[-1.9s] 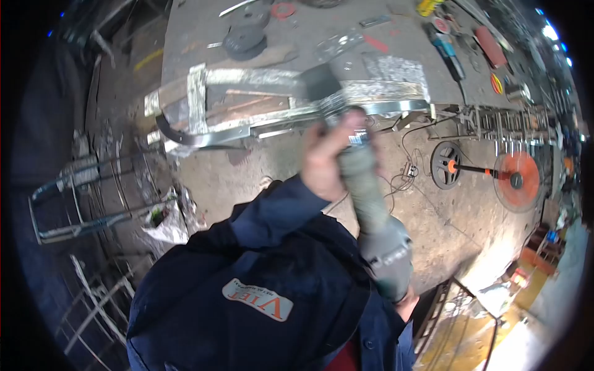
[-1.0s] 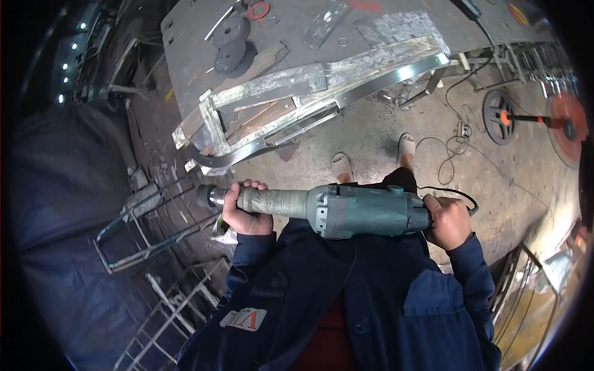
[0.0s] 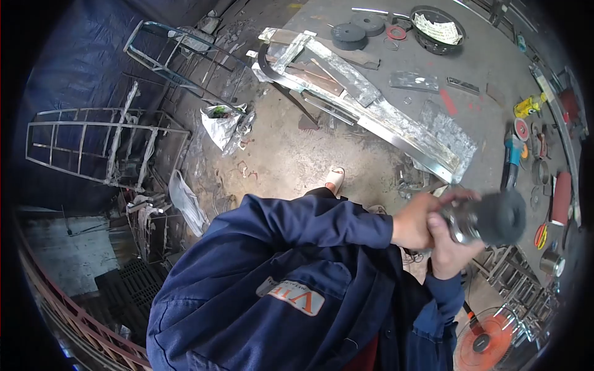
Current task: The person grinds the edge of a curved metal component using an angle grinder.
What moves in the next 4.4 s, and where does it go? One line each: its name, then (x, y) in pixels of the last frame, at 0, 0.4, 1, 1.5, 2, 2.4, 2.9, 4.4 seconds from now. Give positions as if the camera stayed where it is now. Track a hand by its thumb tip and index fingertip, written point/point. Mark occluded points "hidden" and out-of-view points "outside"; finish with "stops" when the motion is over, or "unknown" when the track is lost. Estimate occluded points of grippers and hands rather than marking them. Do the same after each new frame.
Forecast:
long green straight grinder: (455, 224) (454, 239) (453, 259) (424, 265) (379, 234) (374, 234) (363, 308) (437, 265)
small dark abrasive wheel: (501, 218) (445, 272) (467, 228) (442, 144) (392, 58) stops
large thick dark abrasive wheel: (349, 36) (349, 36) (349, 36) (349, 36) (367, 31) (447, 165) (414, 56) (364, 41)
left hand: (443, 240)/(454, 215) (460, 334)/(509, 304) (457, 291)/(482, 271) (410, 61)/(399, 56) (361, 41)/(365, 13) (426, 181)/(479, 158) (420, 77)/(418, 37) (427, 302)/(448, 289)
right hand: (433, 217)/(464, 194) (445, 278)/(466, 256) (465, 256)/(477, 254) (415, 244)/(424, 250) (374, 217)/(388, 224) (367, 230)/(382, 236) (362, 297)/(367, 305) (452, 300)/(515, 288)

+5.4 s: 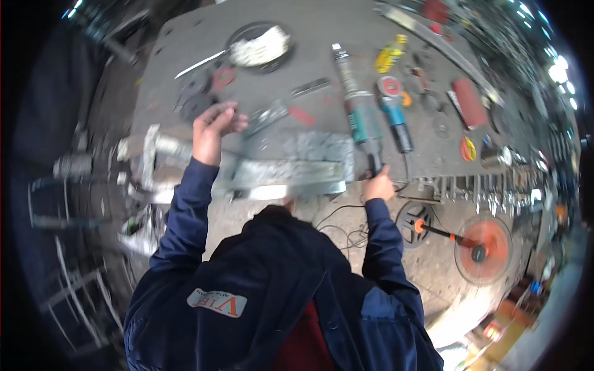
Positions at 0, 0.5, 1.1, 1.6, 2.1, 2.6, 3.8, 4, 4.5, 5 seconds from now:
curved steel component: (246, 193) (246, 193) (246, 193) (224, 192) (230, 195) (223, 198) (134, 242) (139, 248) (106, 213) (81, 108)
left hand: (228, 110)/(236, 105) (193, 290)/(198, 286) (118, 190)/(124, 197) (133, 174)/(134, 178) (138, 178)/(132, 183) (129, 180)/(124, 185) (85, 241)/(87, 238) (110, 239)/(112, 237) (105, 213)/(108, 212) (96, 148)/(100, 148)
right hand: (370, 173)/(384, 168) (364, 202)/(385, 195) (302, 193)/(310, 190) (318, 208)/(339, 206) (351, 194)/(352, 185) (351, 208)/(348, 195) (172, 353)/(162, 344) unknown

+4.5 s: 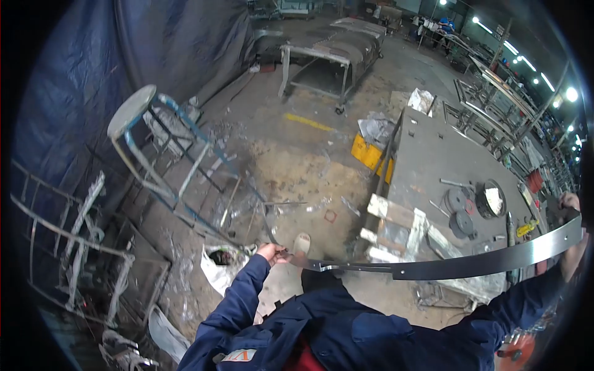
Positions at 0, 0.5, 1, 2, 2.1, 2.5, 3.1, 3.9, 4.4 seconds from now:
curved steel component: (367, 268) (352, 111) (333, 30) (395, 19) (398, 19) (410, 27) (426, 32) (418, 33) (390, 23)
left hand: (282, 247)/(285, 248) (283, 157)/(285, 161) (336, 45)/(336, 34) unknown
right hand: (566, 225)/(569, 202) outside outside unknown

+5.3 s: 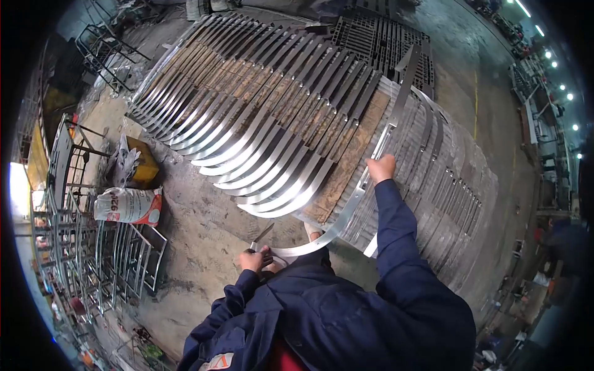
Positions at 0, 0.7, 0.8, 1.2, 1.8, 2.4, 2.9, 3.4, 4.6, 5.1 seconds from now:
curved steel component: (379, 153) (381, 138) (379, 139) (372, 137) (358, 142) (352, 145) (349, 148) stops
left hand: (262, 250)/(258, 253) (281, 232)/(279, 236) (281, 231)/(278, 235) (280, 225)/(278, 230) (274, 221)/(271, 223) (270, 220)/(270, 222) (267, 219)/(264, 224) (267, 219)/(263, 222) (260, 275)/(258, 277) (263, 333)/(263, 335)
right hand: (367, 160)/(375, 164) (372, 149)/(378, 154) (368, 150)/(375, 152) (359, 148)/(365, 149) (351, 148)/(356, 151) (346, 149)/(353, 152) (345, 148)/(353, 151) (344, 148)/(353, 151) (348, 195)/(360, 184) (322, 269)/(329, 253)

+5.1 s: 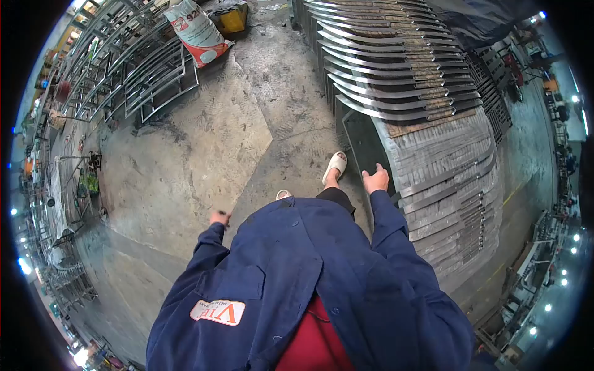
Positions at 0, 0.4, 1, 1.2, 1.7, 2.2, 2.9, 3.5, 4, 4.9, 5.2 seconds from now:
left hand: (231, 212)/(227, 215) (230, 220)/(225, 222) (260, 161)/(257, 162) (292, 134)/(286, 140) (343, 125)/(333, 129) (295, 147)/(284, 147) (265, 197)/(260, 194) (274, 195)/(272, 192) (275, 244)/(269, 242) (268, 270)/(262, 274) (257, 257)/(254, 264)
right hand: (364, 173)/(379, 164) (362, 199)/(378, 191) (431, 141)/(440, 150) (450, 124)/(454, 135) (453, 106)/(456, 116) (449, 106)/(453, 118) (397, 195)/(410, 186) (370, 281)/(376, 278) (386, 286)/(395, 282) (399, 268)/(400, 260) (383, 242)/(389, 236)

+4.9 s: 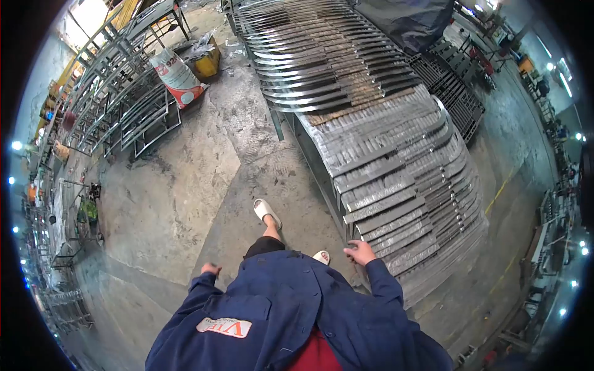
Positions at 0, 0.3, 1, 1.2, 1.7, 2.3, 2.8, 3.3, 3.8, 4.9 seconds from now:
left hand: (222, 267)/(218, 272) (207, 249)/(206, 256) (178, 144)/(176, 149) (172, 142)/(171, 149) (180, 109)/(178, 114) (176, 21)/(175, 23) (190, 23)/(188, 28) outside/(193, 2) outside (175, 5)/(175, 7)
right hand: (343, 251)/(348, 245) (325, 228)/(335, 224) (261, 109)/(262, 110) (251, 73)/(251, 72) (207, 29)/(208, 28) (231, 12)/(234, 11) outside outside outside outside

